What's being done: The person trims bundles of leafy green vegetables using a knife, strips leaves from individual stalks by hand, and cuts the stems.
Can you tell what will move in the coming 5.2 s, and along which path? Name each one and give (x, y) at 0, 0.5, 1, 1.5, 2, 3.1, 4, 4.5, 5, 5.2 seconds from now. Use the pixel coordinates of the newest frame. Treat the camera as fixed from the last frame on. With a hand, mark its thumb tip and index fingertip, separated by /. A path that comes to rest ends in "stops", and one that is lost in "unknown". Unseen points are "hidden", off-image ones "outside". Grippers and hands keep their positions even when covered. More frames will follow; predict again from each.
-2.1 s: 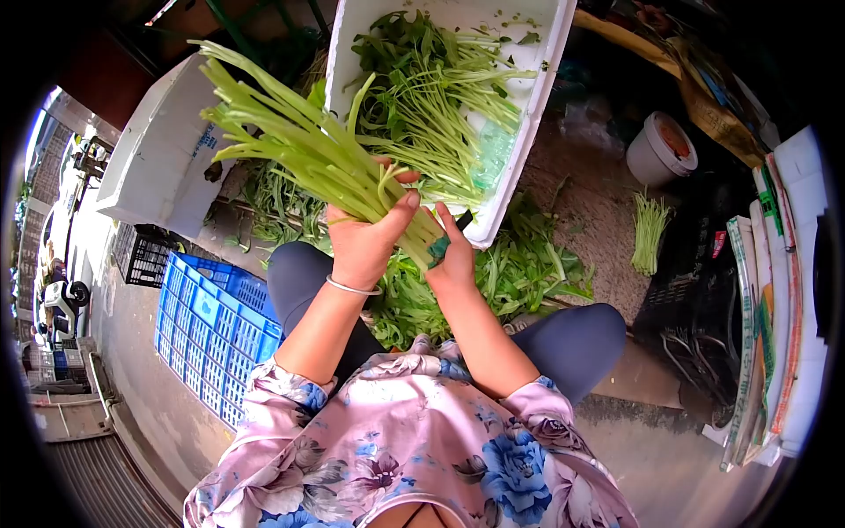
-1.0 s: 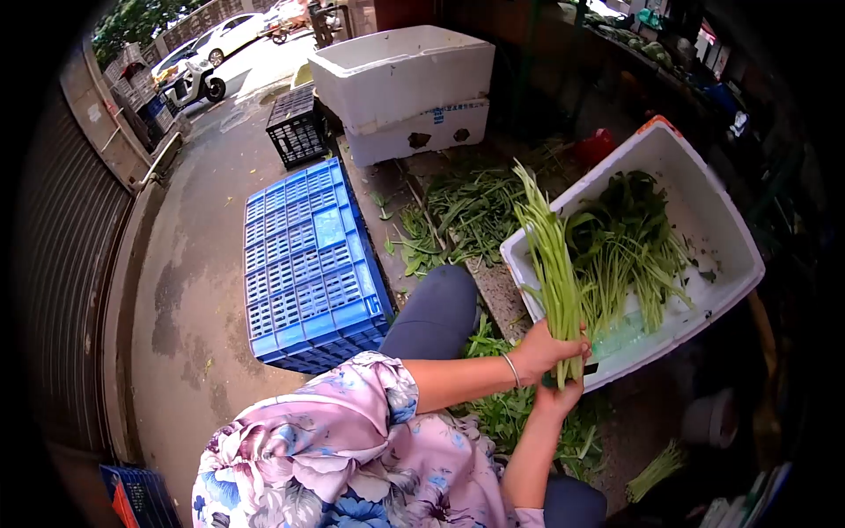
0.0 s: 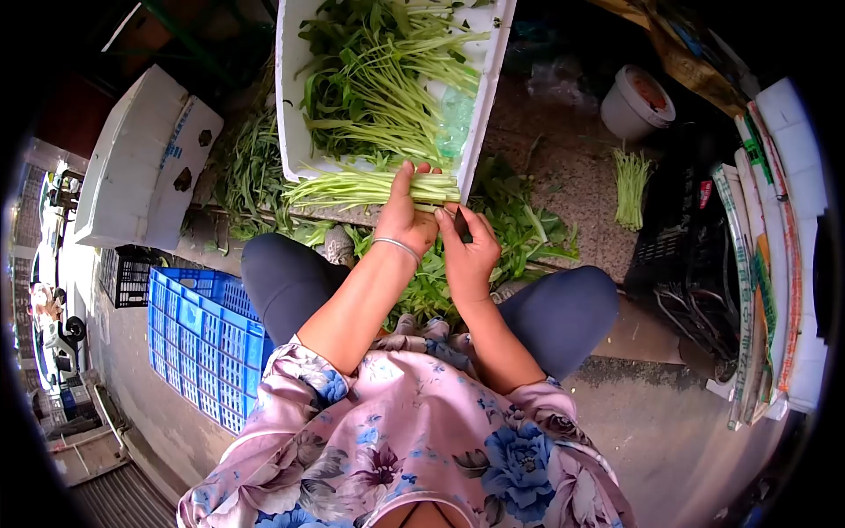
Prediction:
bundle of trimmed green stems: (374, 189) (376, 191) (383, 191) (397, 205) (377, 194) (192, 366) (204, 348) stops
small green-handled knife: (461, 224) (478, 221) (475, 235) (473, 247) hidden (451, 276) (450, 283) (447, 226) (435, 45) (432, 63)
left hand: (406, 163)/(426, 167) (413, 168)/(420, 170) (429, 174)/(428, 172) (448, 190)/(446, 188) (449, 204)/(444, 200) (206, 343)/(208, 341) (197, 322)/(208, 320) (200, 300)/(210, 300) (329, 177)/(333, 173) (335, 165)/(339, 160)
right hand: (442, 216)/(453, 208) (451, 204)/(453, 204) (449, 230)/(453, 196) (478, 231)/(476, 211) (477, 238)/(471, 217) (451, 244)/(438, 247) (437, 264)/(433, 261) (432, 233)/(428, 229) (449, 46)/(447, 30) (453, 46)/(455, 44)

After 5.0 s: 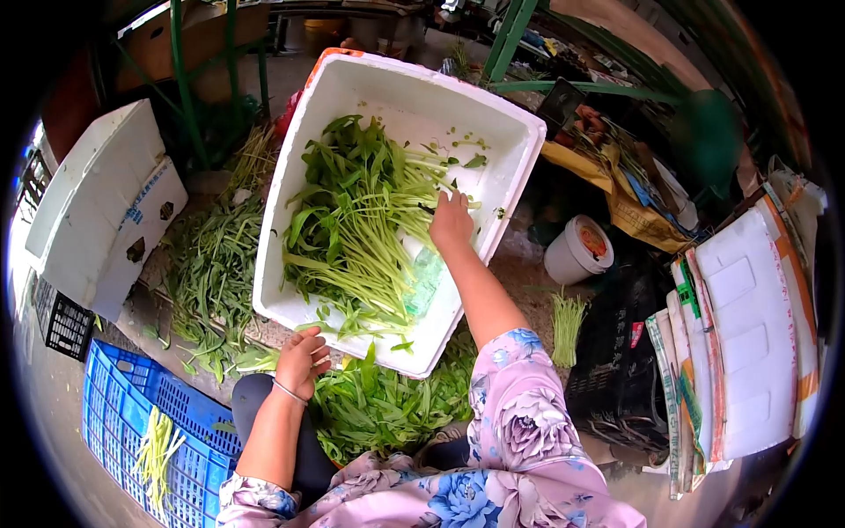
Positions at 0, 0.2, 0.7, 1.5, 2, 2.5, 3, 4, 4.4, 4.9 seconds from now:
small green-handled knife: (429, 210) (425, 233) (414, 301) hidden hidden (384, 208) (375, 239) (357, 313) (369, 340) (381, 356)
bunch of stripped green stalks: hidden hidden hidden hidden hidden hidden hidden (314, 317) (304, 328) (334, 348)
heap of leafy water spinach stalks: (359, 218) (359, 218) (359, 218) (359, 218) (351, 221) (347, 242) (339, 244) (332, 262) stops
left hand: (319, 339)/(319, 331) (329, 331)/(330, 324) (345, 345)/(347, 337) (360, 362)/(352, 344) (322, 353)/(315, 334) (322, 352)/(316, 335) (329, 352)/(323, 335) (330, 353)/(327, 340) (303, 327)/(308, 318) (336, 350)/(345, 340)
right hand: (442, 214)/(444, 196) (444, 212)/(445, 210) (402, 313)/(405, 319) (382, 336)/(394, 317) (398, 183)/(419, 148) (377, 231)/(396, 211) (387, 259)/(397, 235) (362, 320)/(356, 308) (361, 343)/(360, 330) (403, 354)/(402, 347)

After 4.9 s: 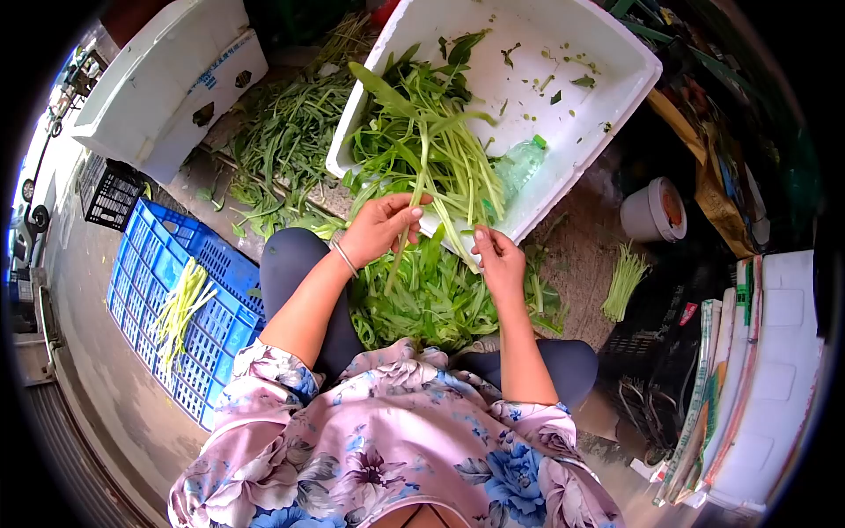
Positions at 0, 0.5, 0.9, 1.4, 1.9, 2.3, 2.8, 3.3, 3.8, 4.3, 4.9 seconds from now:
small green-handled knife: (456, 231) (467, 251) (502, 304) (510, 286) (489, 169) (473, 109) (474, 139) (473, 181) (487, 229) (501, 252) (505, 283)
bunch of stripped green stalks: (413, 205) (441, 256) (462, 267) (453, 279) (380, 189) (369, 174) (387, 184) (417, 193) (431, 217) (438, 237) (443, 276)
left hand: (417, 206)/(427, 200) (446, 266)/(454, 251) (449, 276)/(455, 264) (434, 288)/(437, 282) (390, 187)/(391, 192) (385, 180)/(391, 185) (404, 187)/(410, 193) (439, 205)/(438, 201) (448, 235)/(447, 223) (448, 259)/(450, 245) (440, 294)/(447, 283)
right hand: (480, 233)/(479, 228) (464, 256)/(464, 246) (515, 293)/(489, 278) (508, 285)/(498, 279) (477, 170)/(488, 163) (459, 115)/(471, 113) (513, 90)/(525, 96) (444, 181)/(456, 187) (508, 204)/(470, 201) (507, 232)/(491, 225) (513, 263)/(494, 254)

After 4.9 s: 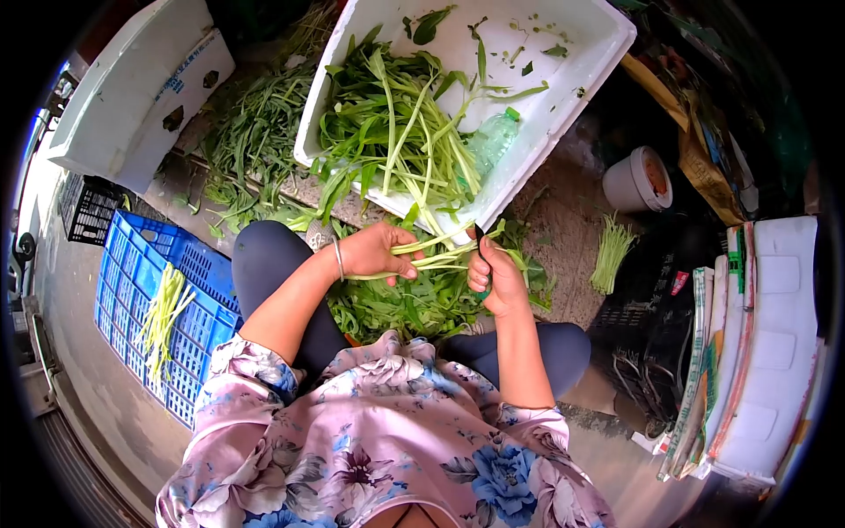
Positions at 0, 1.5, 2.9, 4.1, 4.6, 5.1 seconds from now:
small green-handled knife: (482, 260) (435, 235) (410, 250) (450, 220) hidden hidden
bunch of stripped green stalks: (416, 257) (374, 200) (354, 196) (385, 220) (381, 222) (353, 204)
left hand: (414, 275)/(422, 264) (393, 194)/(393, 189) (378, 182)/(380, 177) (409, 223)/(421, 218) (404, 225)/(415, 223) (370, 177)/(376, 182)
right hand: (488, 238)/(468, 230) (444, 209)/(418, 213) (390, 253)/(391, 253) (465, 204)/(415, 197) (467, 175)/(455, 165) (433, 202)/(444, 195)

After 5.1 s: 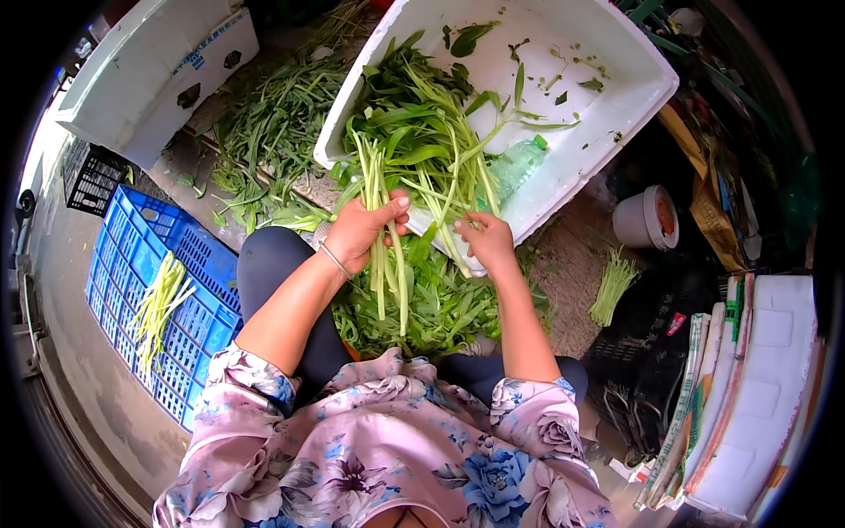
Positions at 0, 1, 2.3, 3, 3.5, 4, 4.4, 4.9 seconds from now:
small green-handled knife: hidden (470, 246) (460, 225) (456, 251) (490, 255) (523, 258) (548, 262) (458, 296)
bunch of stripped green stalks: (379, 222) (411, 235) (376, 204) (396, 235) (366, 225) (372, 216) (386, 223) (402, 230)
left hand: (401, 196)/(405, 201) (439, 238)/(436, 236) (400, 198)/(401, 198) (420, 249)/(424, 235) (391, 214)/(393, 208) (391, 191)/(391, 196) (411, 209)/(411, 209) (433, 224)/(435, 217)
right hand: (456, 225)/(465, 218) (489, 219)/(455, 213) (445, 215)/(442, 212) (463, 223)/(436, 220) (431, 297)/(443, 276) (498, 189)/(496, 197) (556, 218)/(549, 215) (433, 291)/(448, 279)

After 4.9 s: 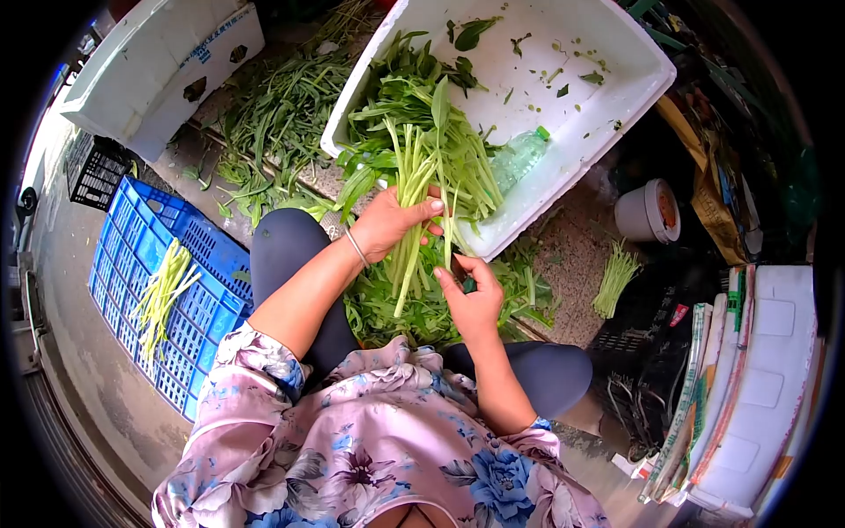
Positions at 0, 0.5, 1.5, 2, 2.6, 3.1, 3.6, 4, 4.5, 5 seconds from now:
small green-handled knife: (465, 277) (461, 260) (465, 283) (458, 221) (451, 166) (508, 205) (491, 244) (483, 179) (473, 123) (564, 89)
bunch of stripped green stalks: (409, 211) (411, 224) (410, 241) (409, 242) (380, 201) (399, 203) (419, 233) (402, 229) (371, 188) (379, 189)
left hand: (440, 204)/(442, 199) (442, 232)/(436, 223) (435, 251)/(442, 241) (430, 262)/(434, 252) (397, 177)/(402, 177) (432, 212)/(421, 197) (439, 256)/(435, 241) (427, 255)/(422, 239) (393, 175)/(392, 169) (402, 178)/(402, 176)
right hand: (440, 272)/(454, 260) (466, 230)/(451, 213) (465, 265)/(440, 252) (500, 224)/(491, 218) (439, 171)/(449, 167) (493, 186)/(494, 190) (511, 215)/(467, 211) (472, 240)/(473, 229) (473, 125)/(474, 115) (534, 81)/(540, 79)

